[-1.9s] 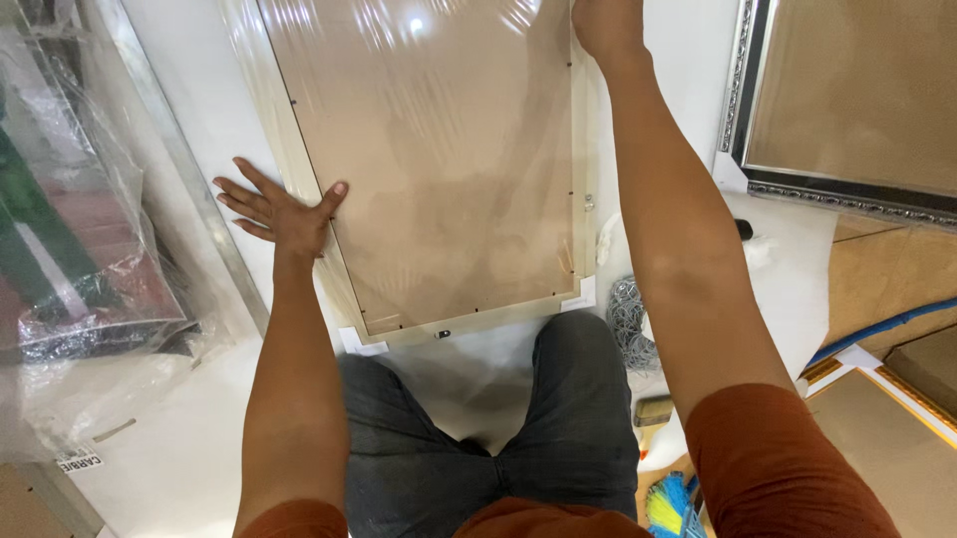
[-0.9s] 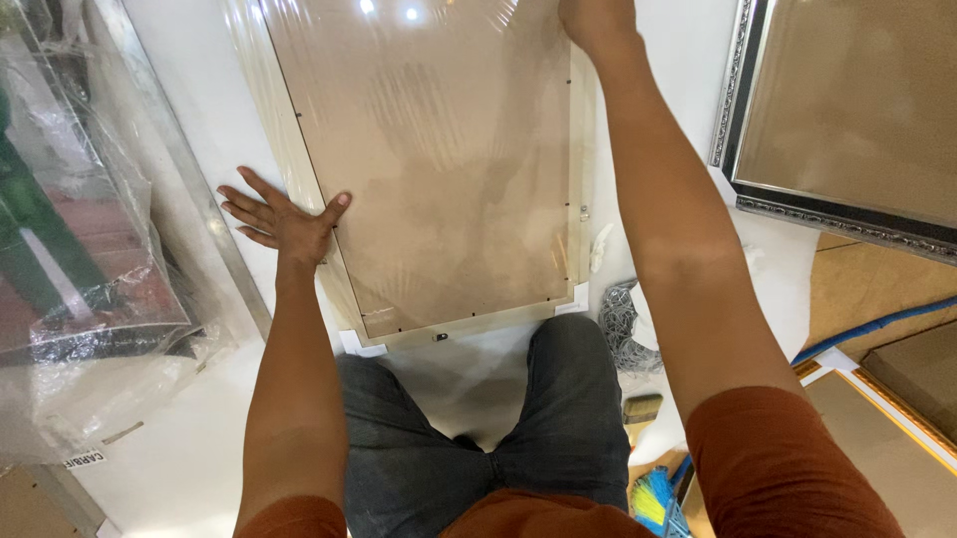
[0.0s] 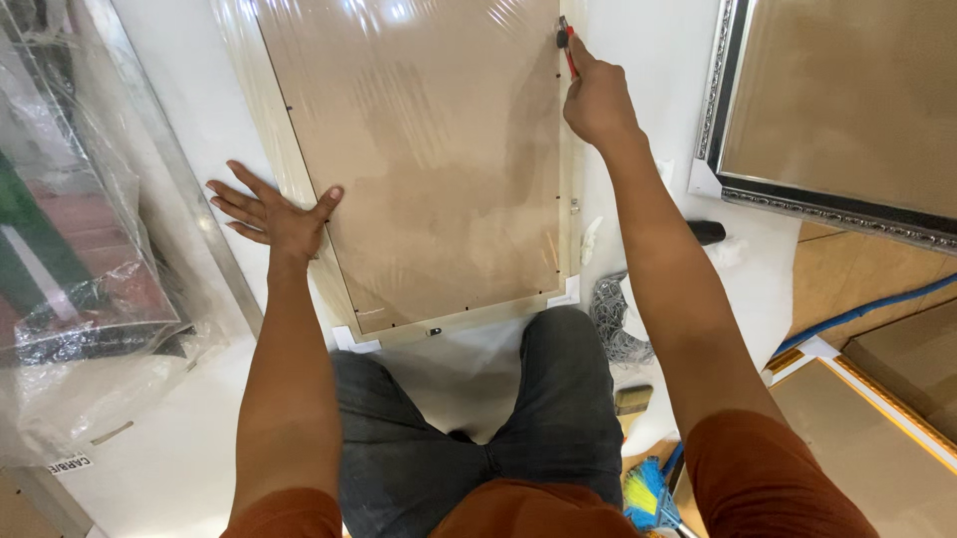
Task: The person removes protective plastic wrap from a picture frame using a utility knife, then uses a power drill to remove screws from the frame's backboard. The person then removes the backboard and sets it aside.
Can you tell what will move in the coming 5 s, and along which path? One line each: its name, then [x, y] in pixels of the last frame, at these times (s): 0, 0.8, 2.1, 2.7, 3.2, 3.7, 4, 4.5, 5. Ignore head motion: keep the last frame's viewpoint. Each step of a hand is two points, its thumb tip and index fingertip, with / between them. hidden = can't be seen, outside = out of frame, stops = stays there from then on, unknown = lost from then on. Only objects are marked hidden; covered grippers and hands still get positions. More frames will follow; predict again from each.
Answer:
red utility knife: [568, 51] [573, 93] [576, 164] [575, 216] [572, 236] [569, 267] [570, 275] [568, 300] [570, 312]
left hand: [345, 191]/[227, 168] [409, 245]/[335, 197] [457, 248]/[434, 202] [497, 251]/[492, 190] stops
right hand: [582, 82]/[578, 38] [587, 129]/[580, 84] [583, 209]/[584, 162] [588, 258]/[582, 210] [584, 277]/[580, 230] [577, 305]/[576, 266] [576, 316]/[576, 277] [577, 339]/[574, 300] [576, 351]/[576, 311]

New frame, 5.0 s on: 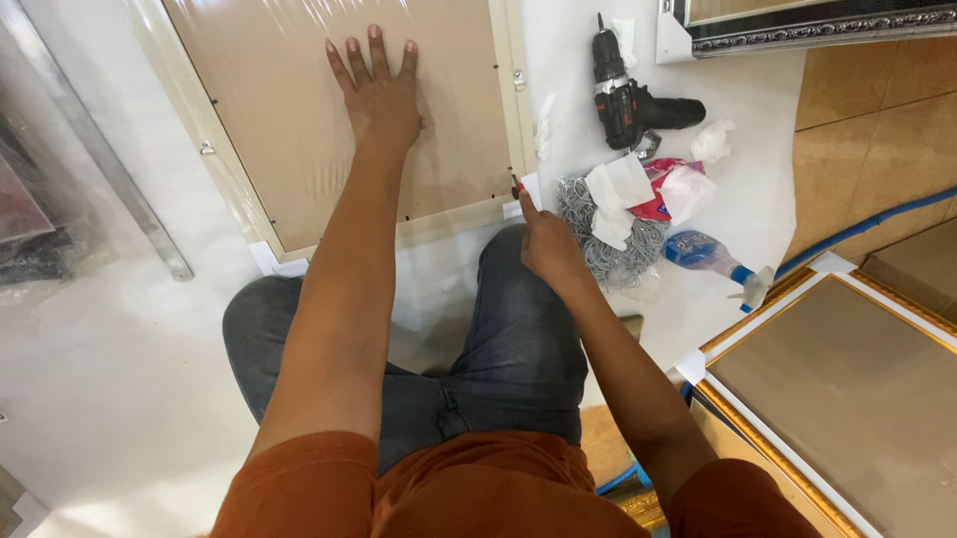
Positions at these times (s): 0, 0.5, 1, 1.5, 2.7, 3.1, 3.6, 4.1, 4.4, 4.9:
red utility knife: [520, 191] [523, 204] [522, 199] [547, 201] outside outside outside outside outside outside
left hand: [424, 123]/[410, 43] [424, 123]/[409, 43] [437, 143]/[406, 38] [363, 81]/[286, 9] outside outside outside outside stops
right hand: [531, 235]/[527, 191] [533, 248]/[529, 202] [531, 241]/[528, 196] [547, 212]/[555, 188] outside outside outside outside outside outside

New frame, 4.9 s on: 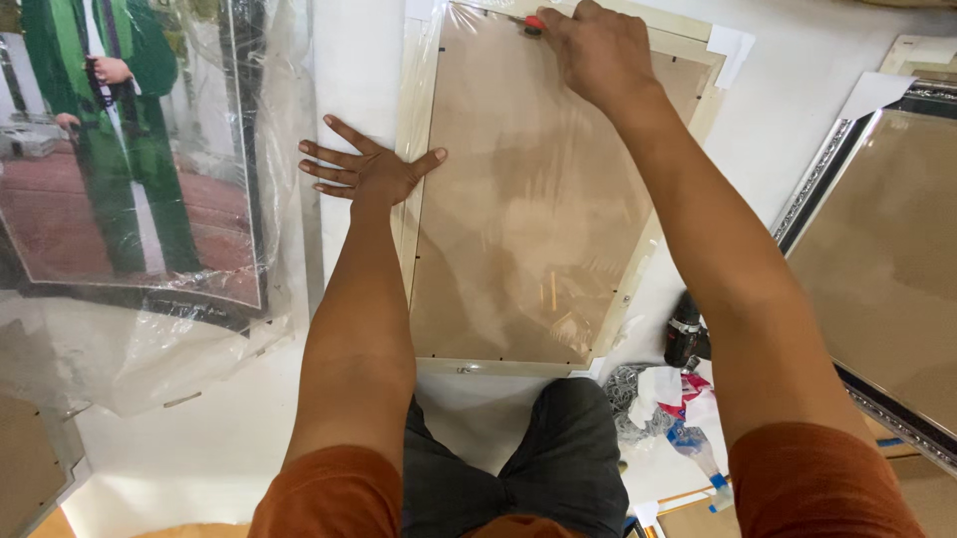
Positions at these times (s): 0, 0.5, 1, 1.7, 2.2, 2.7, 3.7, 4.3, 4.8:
red utility knife: [534, 24] [572, 30] [567, 33] [583, 41] [608, 44] [620, 44] [639, 46] [677, 61] [684, 62]
right hand: [552, 35]/[544, 14] [600, 44]/[579, 20] [603, 51]/[575, 25] [616, 56]/[593, 30] [641, 60]/[618, 36] [647, 62]/[630, 39] [672, 61]/[648, 43] [717, 74]/[692, 56] [720, 78]/[698, 60]

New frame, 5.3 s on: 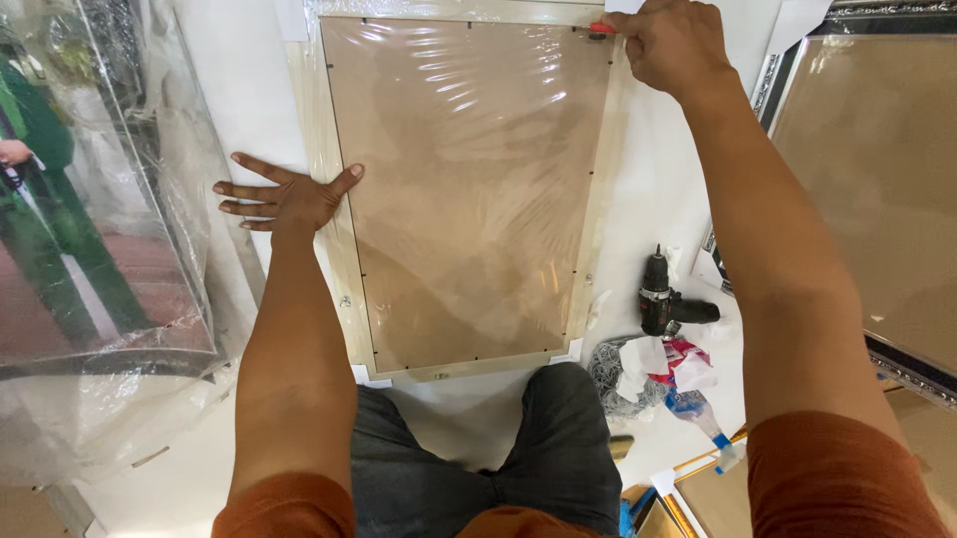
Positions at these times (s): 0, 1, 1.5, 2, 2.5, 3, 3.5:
red utility knife: [601, 28] [644, 27] [575, 73] [408, 83] [552, 73] [557, 85] [569, 76]
right hand: [645, 36]/[615, 23] [686, 36]/[662, 26] [572, 94]/[566, 56] [423, 101]/[414, 32] [552, 107]/[577, 39] [574, 109]/[579, 40] [575, 99]/[577, 32]

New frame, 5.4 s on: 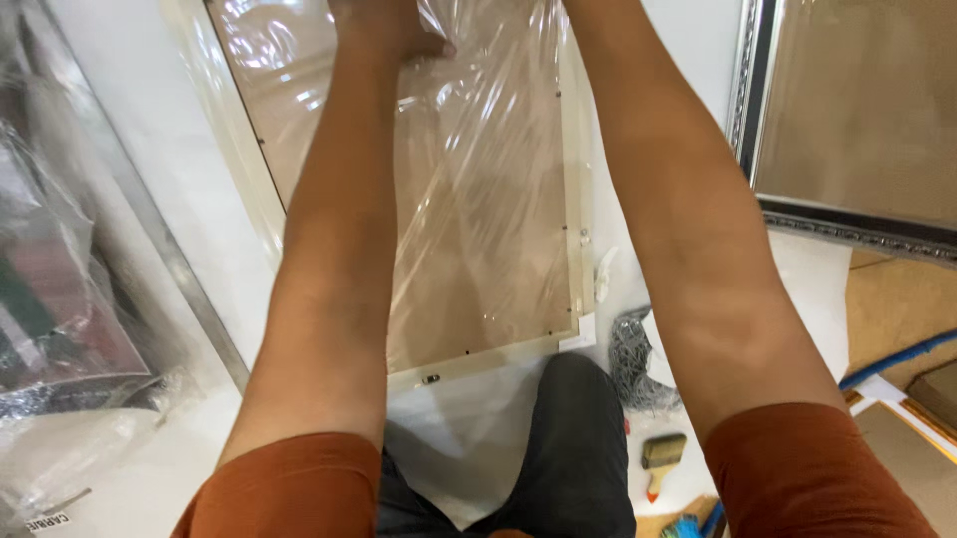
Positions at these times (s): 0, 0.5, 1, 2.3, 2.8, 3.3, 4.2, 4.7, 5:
red utility knife: hidden hidden hidden outside outside outside [636, 262] [618, 391] [627, 417]
clear plastic wrap: hidden [426, 148] hidden hidden hidden hidden [479, 318] [497, 419] [495, 453]

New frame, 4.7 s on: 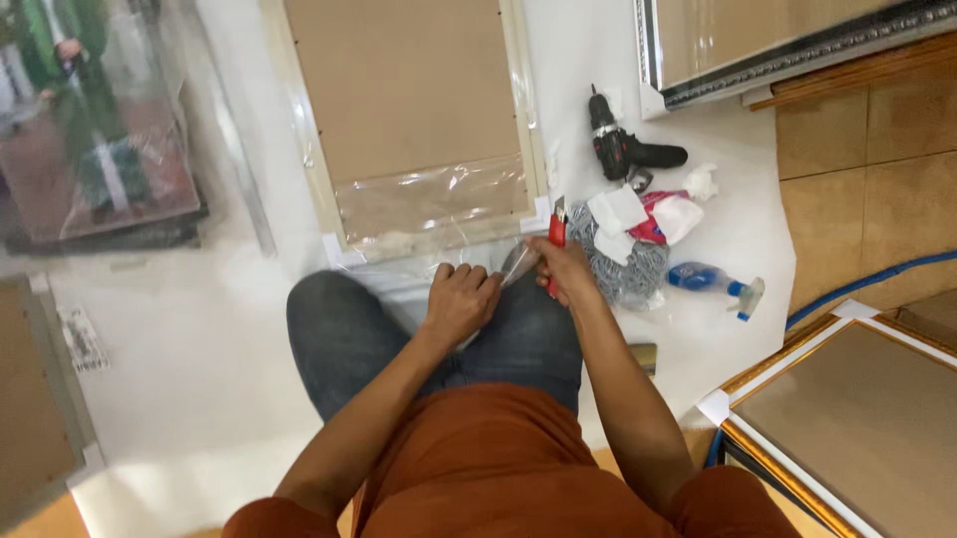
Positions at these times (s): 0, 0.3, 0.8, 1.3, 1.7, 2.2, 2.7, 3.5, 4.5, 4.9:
red utility knife: [556, 236] [566, 261] [562, 299] [540, 307] [583, 346] [561, 308] [561, 282] [558, 271] [349, 196] [347, 196]
clear plastic wrap: [441, 239] [439, 283] [436, 309] [417, 291] [429, 270] [430, 273] [433, 275] [428, 283] [405, 282] [405, 282]
left hand: [496, 283]/[496, 275] [494, 322]/[497, 311] [490, 355]/[497, 339] [440, 316]/[442, 312] [441, 333]/[443, 321] [450, 340]/[439, 327] [502, 261]/[468, 254] [496, 264]/[491, 257] [340, 208]/[311, 205] [340, 206]/[310, 201]
right hand: [532, 233]/[535, 247] [540, 270]/[541, 268] [543, 319]/[545, 301] [531, 313]/[536, 295] [590, 319]/[577, 341] [560, 281]/[559, 313] [565, 267]/[554, 284] [567, 259]/[554, 275] [359, 206]/[351, 191] [355, 205]/[345, 192]

